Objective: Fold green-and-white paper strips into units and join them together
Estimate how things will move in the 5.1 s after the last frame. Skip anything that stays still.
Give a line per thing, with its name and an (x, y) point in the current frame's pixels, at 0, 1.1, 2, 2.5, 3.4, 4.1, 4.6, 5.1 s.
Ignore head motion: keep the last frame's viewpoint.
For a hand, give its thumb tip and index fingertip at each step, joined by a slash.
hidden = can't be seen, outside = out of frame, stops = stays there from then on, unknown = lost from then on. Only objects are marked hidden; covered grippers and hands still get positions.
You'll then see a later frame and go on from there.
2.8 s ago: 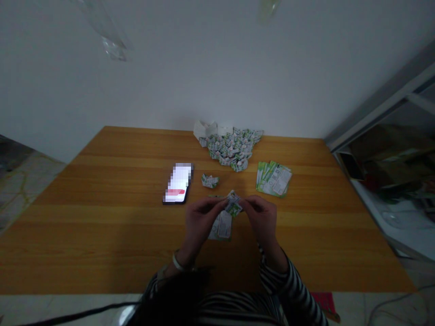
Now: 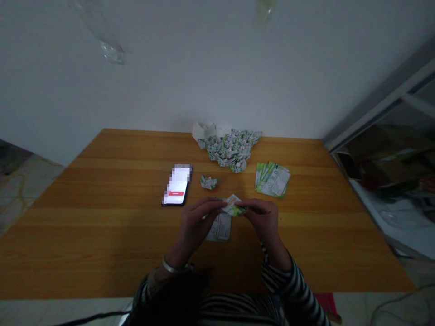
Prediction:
folded green-and-white paper unit: (233, 206) (237, 197) (233, 193) (231, 195) (229, 199) (232, 198) (230, 203) (232, 198)
left hand: (222, 210)/(228, 206) (235, 205)/(242, 202) (234, 202)/(236, 201) (227, 204)/(229, 196) (231, 195)/(230, 188) (230, 193)/(234, 190) (229, 197)/(236, 193) (229, 196)/(233, 194)
right hand: (239, 210)/(238, 204) (235, 194)/(230, 187) (231, 200)/(229, 181) (231, 199)/(228, 187) (235, 203)/(230, 189) (231, 197)/(231, 198) (231, 195)/(230, 195) (235, 194)/(235, 194)

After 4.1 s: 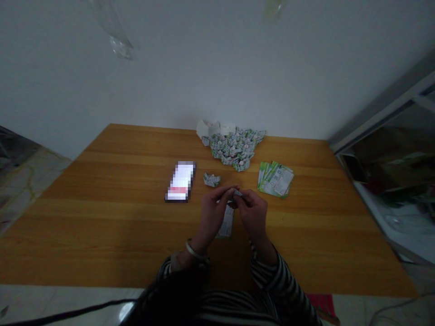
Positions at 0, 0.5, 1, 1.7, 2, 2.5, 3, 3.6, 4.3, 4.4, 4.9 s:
folded green-and-white paper unit: (235, 196) (233, 200) (235, 196) (227, 197) (229, 196) (228, 196) (226, 198) (229, 206) (233, 214) (230, 210) (230, 204)
left hand: (233, 190)/(237, 188) (232, 195)/(239, 190) (232, 193)/(236, 191) (223, 189)/(227, 194) (220, 190)/(227, 193) (216, 192)/(223, 196) (226, 198)/(217, 196) (223, 211)/(227, 200) (227, 217)/(237, 212) (227, 210)/(235, 204) (231, 201)/(231, 204)
right hand: (234, 195)/(234, 195) (234, 193)/(233, 192) (238, 192)/(238, 192) (228, 206)/(227, 198) (230, 203)/(230, 195) (234, 197)/(233, 199) (231, 205)/(232, 201) (243, 209)/(238, 216) (242, 208)/(243, 212) (240, 204)/(243, 205) (233, 201)/(234, 188)

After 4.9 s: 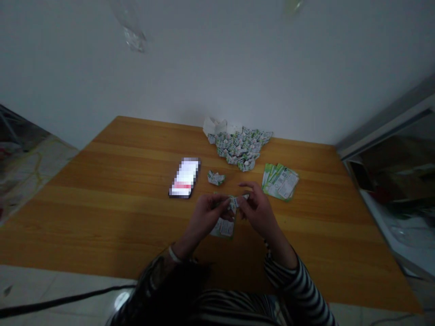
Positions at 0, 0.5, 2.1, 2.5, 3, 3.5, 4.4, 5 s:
folded green-and-white paper unit: (235, 204) (231, 204) (219, 173) (229, 171) (234, 177) (229, 178) hidden hidden
stack of joined folded paper units: (216, 178) (216, 178) (212, 177) (213, 173) (220, 173) (225, 177) (210, 174) (210, 174)
green-and-white printed paper sheet: (224, 225) (224, 225) (224, 225) (224, 225) (224, 225) (224, 225) (224, 217) (228, 208)
left hand: (236, 201)/(235, 204) (228, 205)/(228, 211) (214, 177)/(211, 176) (215, 174)/(210, 165) (222, 181)/(215, 160) (228, 188)/(224, 164) (219, 208)/(221, 190) (226, 190)/(227, 192)
right hand: (237, 201)/(238, 188) (233, 206)/(230, 200) (218, 173)/(217, 175) (229, 173)/(227, 171) (233, 178)/(231, 178) (229, 187)/(230, 192) (225, 211)/(227, 199) (233, 206)/(230, 197)

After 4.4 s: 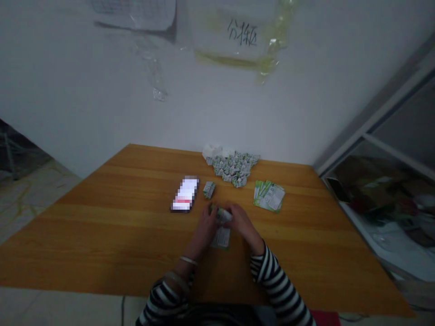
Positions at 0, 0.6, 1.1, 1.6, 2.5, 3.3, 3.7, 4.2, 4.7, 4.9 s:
green-and-white printed paper sheet: (222, 226) (224, 213) (231, 203) (231, 204) (231, 205) (229, 218) (228, 214) (235, 207) (234, 202) (230, 201)
left hand: (217, 222)/(219, 204) (224, 201)/(224, 205) (227, 201)/(231, 200) (228, 201)/(232, 199) (227, 199)/(231, 200) (227, 207)/(227, 212) (228, 205)/(229, 208) (230, 206)/(231, 212) (229, 209)/(231, 200) (225, 205)/(228, 203)
right hand: (223, 225)/(225, 213) (230, 216)/(227, 208) (238, 204)/(237, 207) (238, 204)/(236, 208) (237, 205)/(235, 207) (233, 210)/(233, 218) (235, 207)/(234, 216) (242, 203)/(237, 206) (238, 207)/(236, 205) (237, 206)/(236, 202)

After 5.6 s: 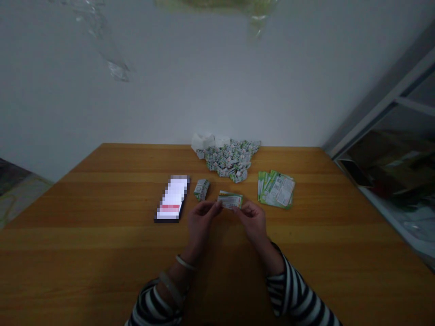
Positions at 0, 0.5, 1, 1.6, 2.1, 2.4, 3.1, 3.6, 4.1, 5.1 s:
green-and-white printed paper sheet: (230, 200) (229, 202) (229, 203) (238, 215) (233, 215) (229, 212) (227, 215) (223, 228) (222, 234) (223, 228)
left hand: (221, 204)/(220, 205) (221, 204)/(218, 209) (221, 204)/(217, 207) (231, 213)/(229, 215) (230, 210)/(221, 201) (227, 207)/(230, 213) (225, 206)/(221, 216) (226, 215)/(221, 224) (227, 221)/(223, 231) (225, 214)/(224, 224)
right hand: (234, 208)/(241, 215) (234, 208)/(239, 215) (232, 211)/(236, 217) (238, 206)/(235, 212) (237, 206)/(232, 212) (237, 206)/(232, 210) (233, 212)/(231, 197) (230, 230)/(226, 223) (229, 237)/(224, 229) (230, 222)/(232, 223)

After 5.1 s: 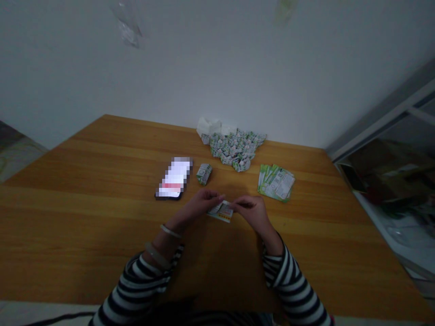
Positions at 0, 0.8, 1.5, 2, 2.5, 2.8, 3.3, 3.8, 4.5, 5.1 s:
green-and-white printed paper sheet: (222, 211) (223, 208) (223, 207) (223, 206) (224, 207) (225, 207) (227, 208) (231, 203) (235, 191) (235, 191)
left hand: (226, 198)/(223, 208) (227, 198)/(225, 207) (229, 198)/(228, 205) (228, 200)/(229, 203) (227, 196)/(221, 206) (227, 195)/(221, 207) (230, 196)/(226, 207) (227, 197)/(228, 197) (226, 192)/(225, 189) (227, 198)/(230, 193)
right hand: (229, 206)/(231, 208) (231, 201)/(231, 205) (232, 198)/(234, 211) (231, 199)/(230, 209) (230, 198)/(232, 211) (232, 196)/(231, 208) (230, 197)/(230, 206) (225, 205)/(225, 207) (238, 198)/(235, 191) (236, 200)/(233, 197)

